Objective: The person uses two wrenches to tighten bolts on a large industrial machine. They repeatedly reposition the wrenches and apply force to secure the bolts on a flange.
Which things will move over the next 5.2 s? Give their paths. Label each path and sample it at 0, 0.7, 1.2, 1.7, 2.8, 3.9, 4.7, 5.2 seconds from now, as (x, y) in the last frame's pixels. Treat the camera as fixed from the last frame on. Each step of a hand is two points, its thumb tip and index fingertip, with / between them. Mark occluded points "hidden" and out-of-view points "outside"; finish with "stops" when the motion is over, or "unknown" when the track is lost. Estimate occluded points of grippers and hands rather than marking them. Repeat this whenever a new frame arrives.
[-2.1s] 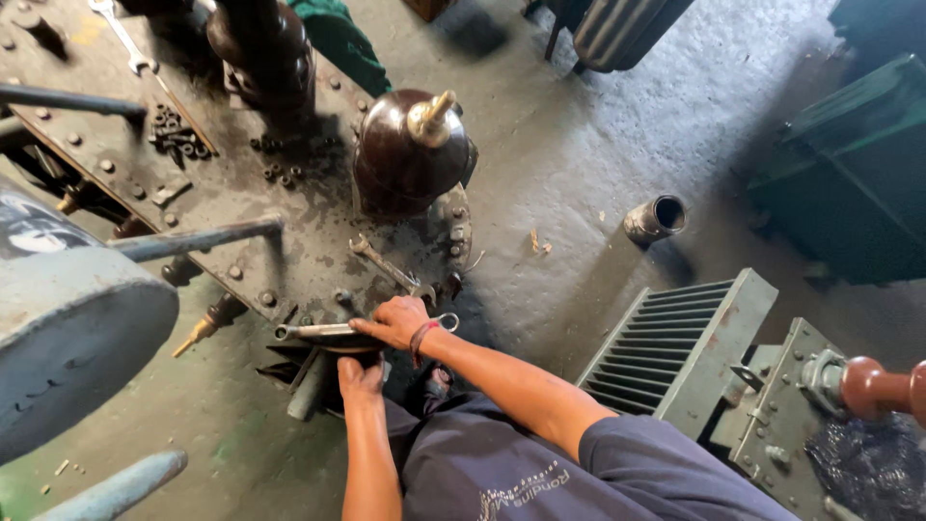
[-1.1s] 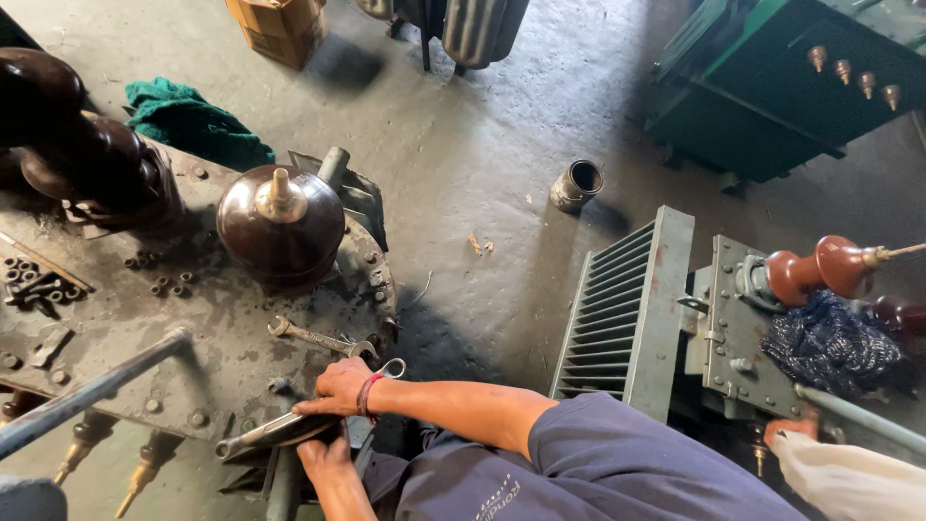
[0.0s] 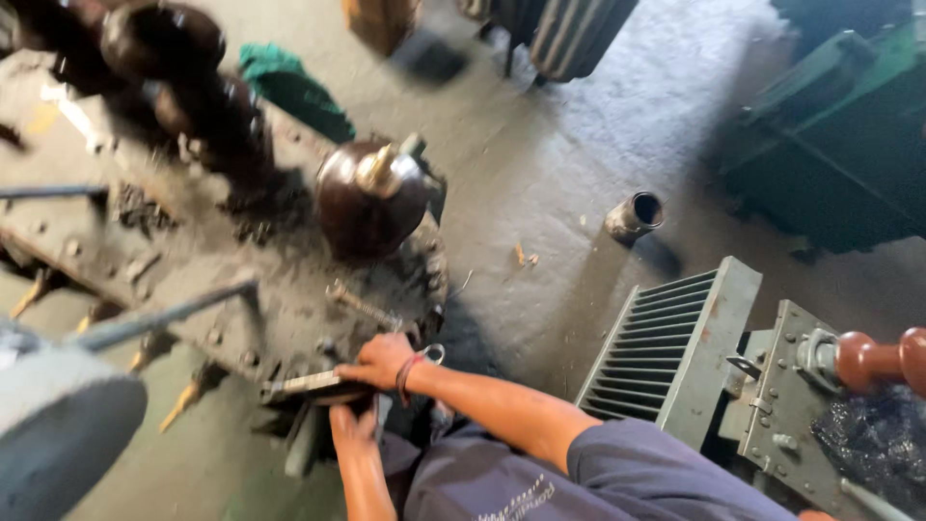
long double-ended ring spanner: (353, 373) (355, 371) (361, 361) (365, 354) (355, 378) (412, 388) (448, 337) (411, 415)
left hand: (336, 374)/(344, 360) (344, 372)/(348, 354) (342, 363)/(348, 352) (349, 356)/(351, 347) (346, 372)/(356, 364) (361, 369)/(371, 362) (378, 371)/(381, 364) (368, 374)/(374, 361)
right hand: (339, 376)/(375, 374) (339, 373)/(373, 370) (343, 364)/(375, 363) (345, 357)/(380, 354) (339, 379)/(377, 376) (408, 400)/(424, 403) (414, 350)/(455, 344) (406, 403)/(436, 432)

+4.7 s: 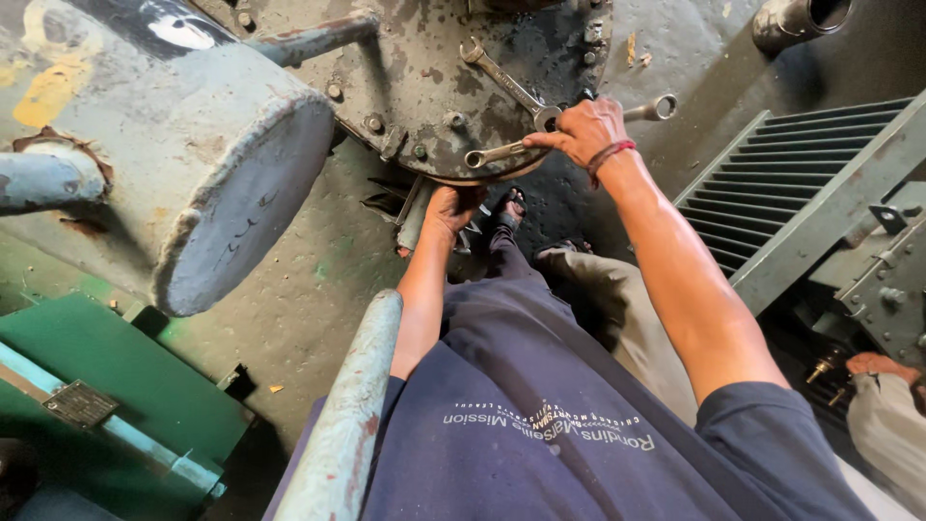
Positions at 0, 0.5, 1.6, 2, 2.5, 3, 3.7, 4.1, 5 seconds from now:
long double-ended ring spanner: (570, 133) (513, 213) (504, 215) (493, 210) (510, 213) (530, 209) (536, 214) (539, 101) (508, 249)
open-ended wrench: (509, 85) (509, 85) (509, 85) (509, 85) (509, 85) (509, 85) (509, 85) (509, 85) (497, 240)
left hand: (481, 162)/(484, 154) (469, 164)/(475, 151) (451, 171)/(458, 165) (440, 164)/(452, 159) (450, 168)/(460, 158) (467, 160)/(474, 152) (461, 169)/(470, 166) (443, 196)/(452, 206) (503, 209)/(507, 198)
right hand: (529, 143)/(573, 143) (512, 200)/(533, 233) (488, 201)/(499, 213) (477, 195)/(494, 209) (487, 195)/(509, 222) (501, 188)/(525, 215) (510, 199)/(537, 221) (533, 119)/(546, 116) (495, 261)/(508, 267)

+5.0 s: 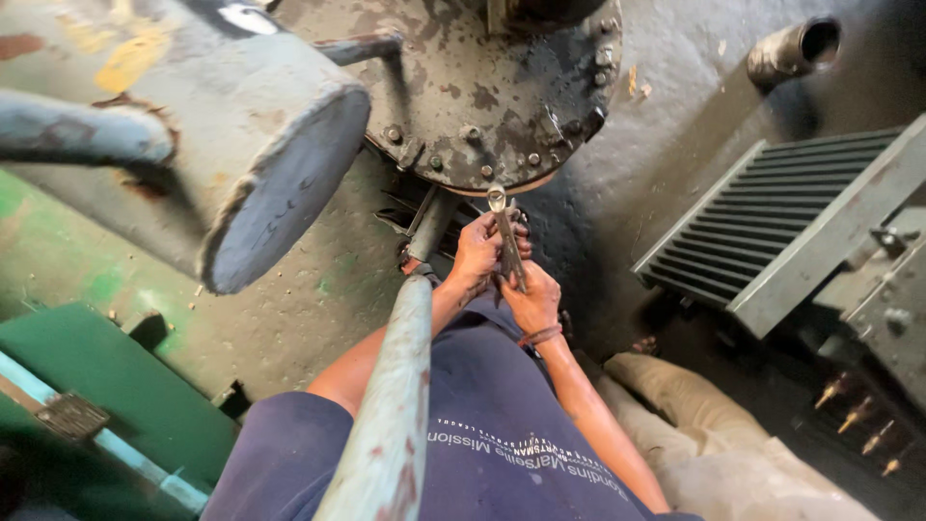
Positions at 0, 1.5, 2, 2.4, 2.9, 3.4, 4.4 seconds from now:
long double-ended ring spanner: (517, 263) (537, 309) (560, 290) (580, 198) (546, 234) (507, 237) (480, 233)
open-ended wrench: (506, 253) (458, 244) (459, 247) (488, 240) hidden hidden hidden
left hand: (511, 225)/(516, 215) (441, 198)/(450, 195) (428, 169)/(444, 165) (444, 161)/(470, 165) (479, 153)/(476, 181) (443, 141)/(448, 158) (431, 134)/(440, 140)
right hand: (503, 275)/(516, 281) (532, 291)/(534, 311) (545, 269)/(558, 278) (545, 187)/(576, 206) (519, 233)/(530, 220) (489, 211)/(500, 214) (470, 200)/(482, 219)

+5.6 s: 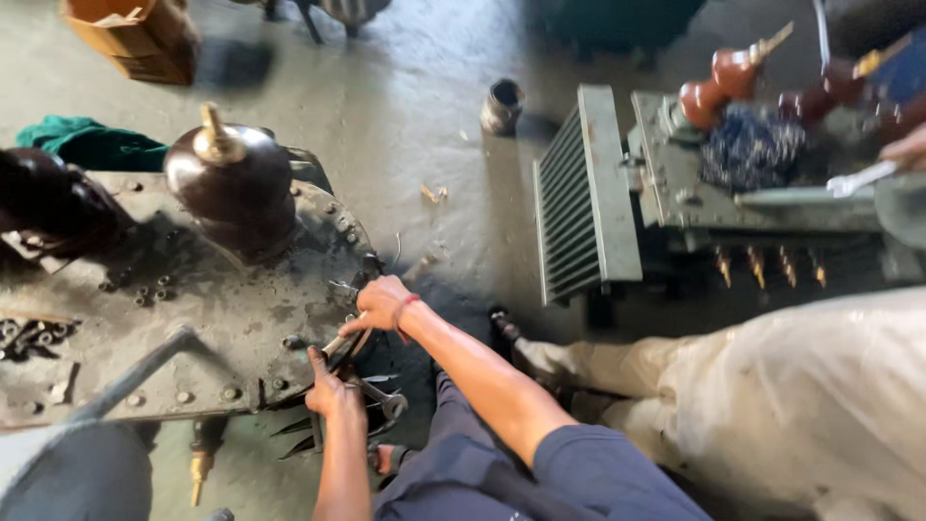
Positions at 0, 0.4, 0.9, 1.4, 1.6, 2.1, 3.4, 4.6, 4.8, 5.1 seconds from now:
long double-ended ring spanner: (376, 308) (395, 343) (393, 342) (387, 393) (388, 397) (377, 308) (378, 393) (377, 393) (383, 394) (386, 388)
open-ended wrench: (370, 391) (372, 389) (374, 390) (375, 389) (376, 388) (377, 387) (346, 415) (360, 411) stops
left hand: (309, 349)/(325, 358) (304, 345)/(321, 353) (307, 345)/(329, 357) (308, 347)/(321, 361) (311, 347)/(326, 362) (314, 344)/(316, 365) (279, 377)/(294, 383) (289, 374)/(298, 390) stops
right hand: (346, 336)/(380, 321) (352, 357)/(384, 347) (360, 362)/(376, 350) (361, 382)/(377, 397) (361, 380)/(381, 395) (346, 331)/(383, 313) (380, 418)/(396, 406) (453, 329)/(461, 323) (594, 226)/(569, 234) (450, 257)/(467, 249)

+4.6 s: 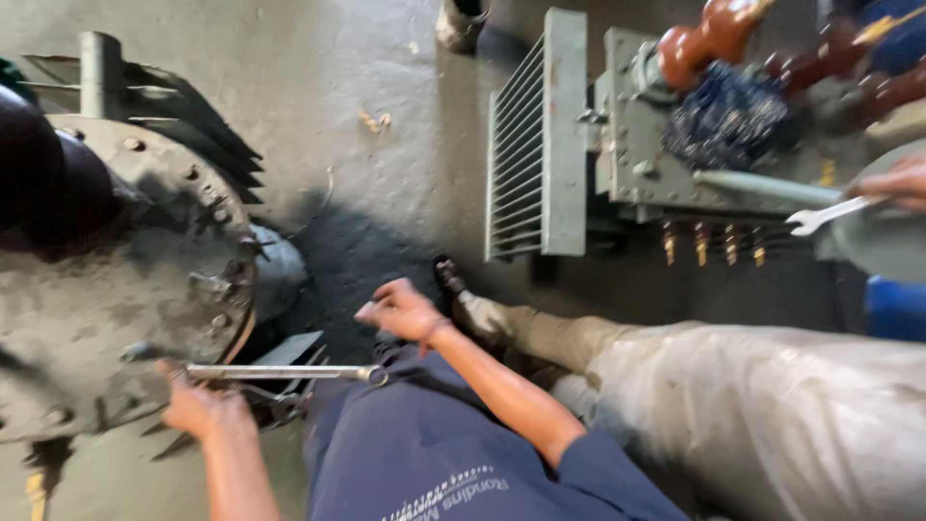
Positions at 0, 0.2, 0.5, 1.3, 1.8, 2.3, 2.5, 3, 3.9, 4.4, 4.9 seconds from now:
long double-ended ring spanner: (282, 372) (290, 372) (294, 364) (310, 347) (318, 335) (297, 331) (302, 337) (305, 352) (289, 352) (298, 316) (310, 306)
left hand: (165, 359)/(181, 372) (168, 358)/(178, 375) (170, 353)/(184, 368) (197, 348)/(177, 361) (201, 333)/(209, 350) (187, 329)/(179, 342) (192, 323)/(174, 344) (199, 327)/(184, 345) (194, 321)/(171, 347) (183, 325)/(158, 341) (180, 320)/(161, 335)
right hand: (366, 314)/(378, 301) (529, 222)/(500, 224) (359, 234)/(382, 223) (328, 378)/(348, 355) (326, 368)/(351, 345) (279, 348)/(312, 337) (284, 349)/(316, 340) (288, 341)/(309, 326) (266, 341)/(304, 337) (263, 337)/(301, 322) (280, 325)/(327, 306)

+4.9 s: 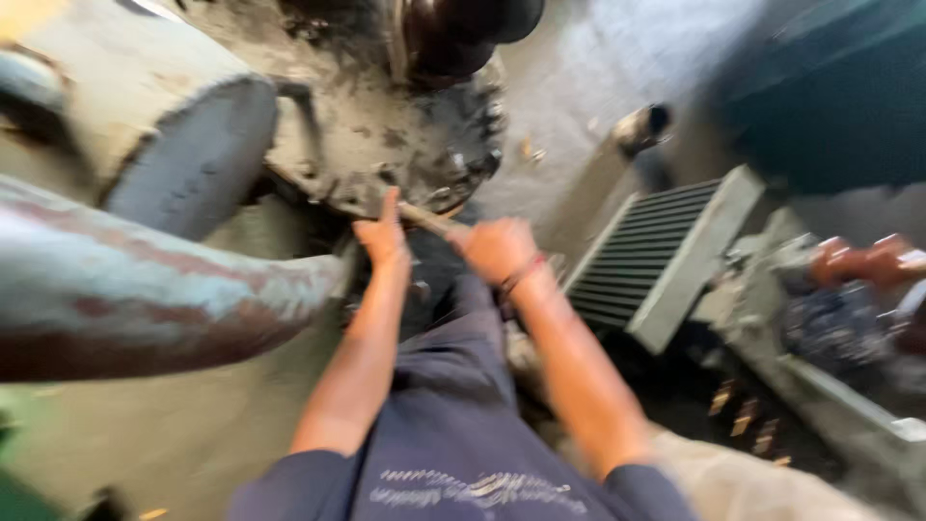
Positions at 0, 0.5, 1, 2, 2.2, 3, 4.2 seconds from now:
long double-ended ring spanner: (475, 243) (485, 226) (471, 222) (432, 209) (425, 173) (420, 188) (433, 176)
left hand: (393, 184)/(360, 183) (383, 176)/(331, 178) (393, 186)/(363, 180) (368, 209)/(357, 207) (360, 207)/(347, 209) (356, 210)/(346, 215) (355, 218)/(345, 224)
right hand: (448, 240)/(480, 253) (456, 222)/(487, 237) (437, 217)/(463, 229) (425, 216)/(460, 219) (413, 191)/(445, 179) (408, 200)/(440, 190) (433, 196)/(450, 176)

